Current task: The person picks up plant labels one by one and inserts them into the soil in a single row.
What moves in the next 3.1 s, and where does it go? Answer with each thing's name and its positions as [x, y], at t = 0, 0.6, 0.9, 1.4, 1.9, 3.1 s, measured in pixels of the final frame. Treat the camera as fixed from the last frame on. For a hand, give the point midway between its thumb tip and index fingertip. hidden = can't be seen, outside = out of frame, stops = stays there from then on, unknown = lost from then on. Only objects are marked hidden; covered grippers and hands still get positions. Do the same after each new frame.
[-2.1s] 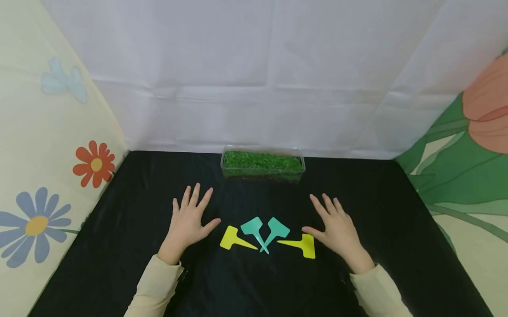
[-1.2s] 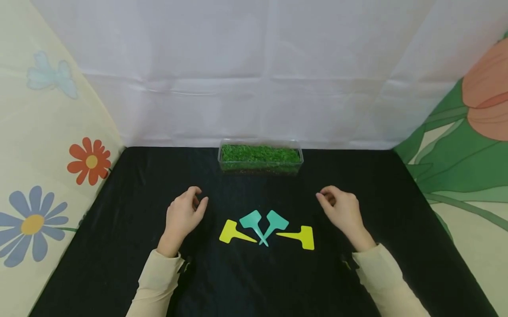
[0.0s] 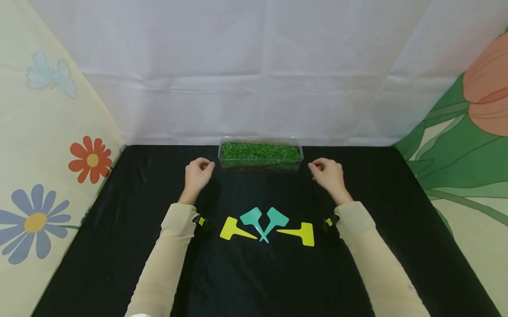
left hand: [223, 164] [225, 157] [225, 155] [227, 151] stops
right hand: [321, 164] [317, 158] [315, 156] [314, 152] [310, 153] [310, 150]

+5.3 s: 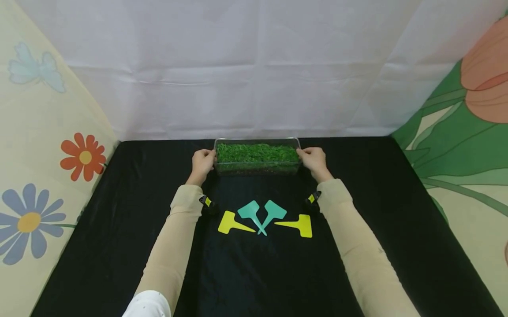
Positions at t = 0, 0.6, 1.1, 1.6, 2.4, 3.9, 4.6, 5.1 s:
left hand: [225, 152] [225, 153] [225, 154] [224, 155] [224, 155] [223, 164] stops

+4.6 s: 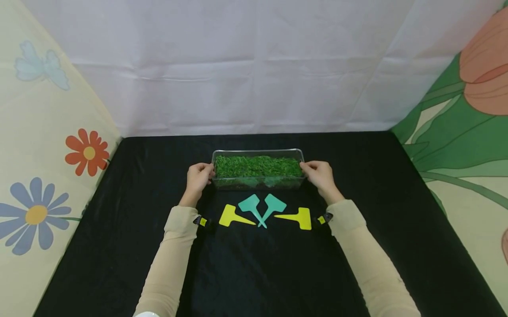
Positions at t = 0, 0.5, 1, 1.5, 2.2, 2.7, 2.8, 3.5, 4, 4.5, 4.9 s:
left hand: [224, 167] [223, 167] [223, 168] [223, 166] [221, 172] [221, 186] [222, 189] [220, 196] [222, 197] stops
right hand: [312, 164] [312, 164] [311, 164] [313, 164] [321, 172] [325, 187] [326, 190] [322, 195] [292, 200] [274, 209] [265, 216]

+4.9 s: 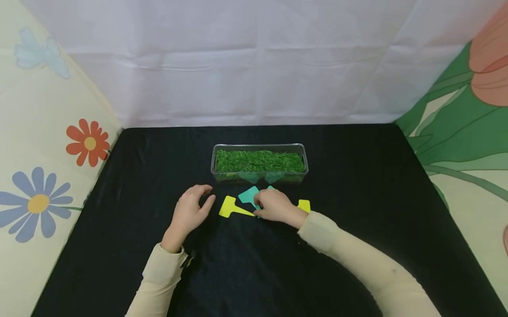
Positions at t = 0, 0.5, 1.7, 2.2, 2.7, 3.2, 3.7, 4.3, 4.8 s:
yellow T-shaped plant label: [231, 208] [231, 208] [230, 202] [232, 198] [232, 193] [234, 188] stops
left hand: [224, 193] [227, 195] [225, 194] [230, 191] [234, 190] [234, 184] [243, 181] stops
right hand: [265, 212] [262, 215] [259, 216] [260, 212] [259, 208] [258, 204] stops

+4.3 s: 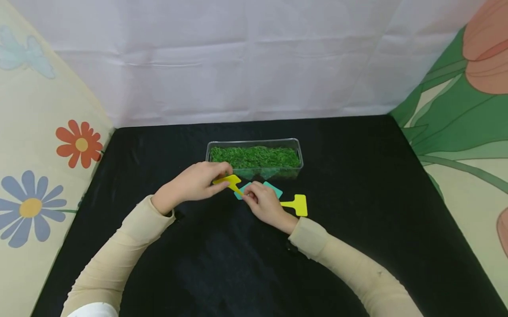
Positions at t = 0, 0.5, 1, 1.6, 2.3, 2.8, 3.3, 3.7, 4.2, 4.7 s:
yellow T-shaped plant label: [231, 182] [232, 183] [229, 176] [214, 154] [214, 149] [216, 149] stops
left hand: [241, 182] [238, 182] [235, 175] [218, 153] [221, 144] [224, 143] [228, 144] stops
right hand: [254, 197] [253, 198] [257, 201] [277, 199] [293, 199] [296, 201] unknown

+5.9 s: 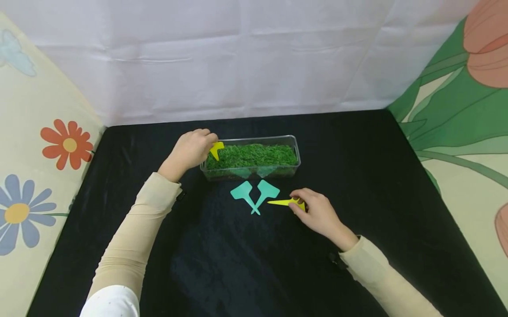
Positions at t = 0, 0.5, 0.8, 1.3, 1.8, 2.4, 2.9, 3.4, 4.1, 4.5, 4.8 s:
left hand: [226, 143] [229, 144] [229, 143] [230, 143] [231, 145] [234, 148] [234, 148] [232, 147] [225, 146] [221, 157] [218, 163]

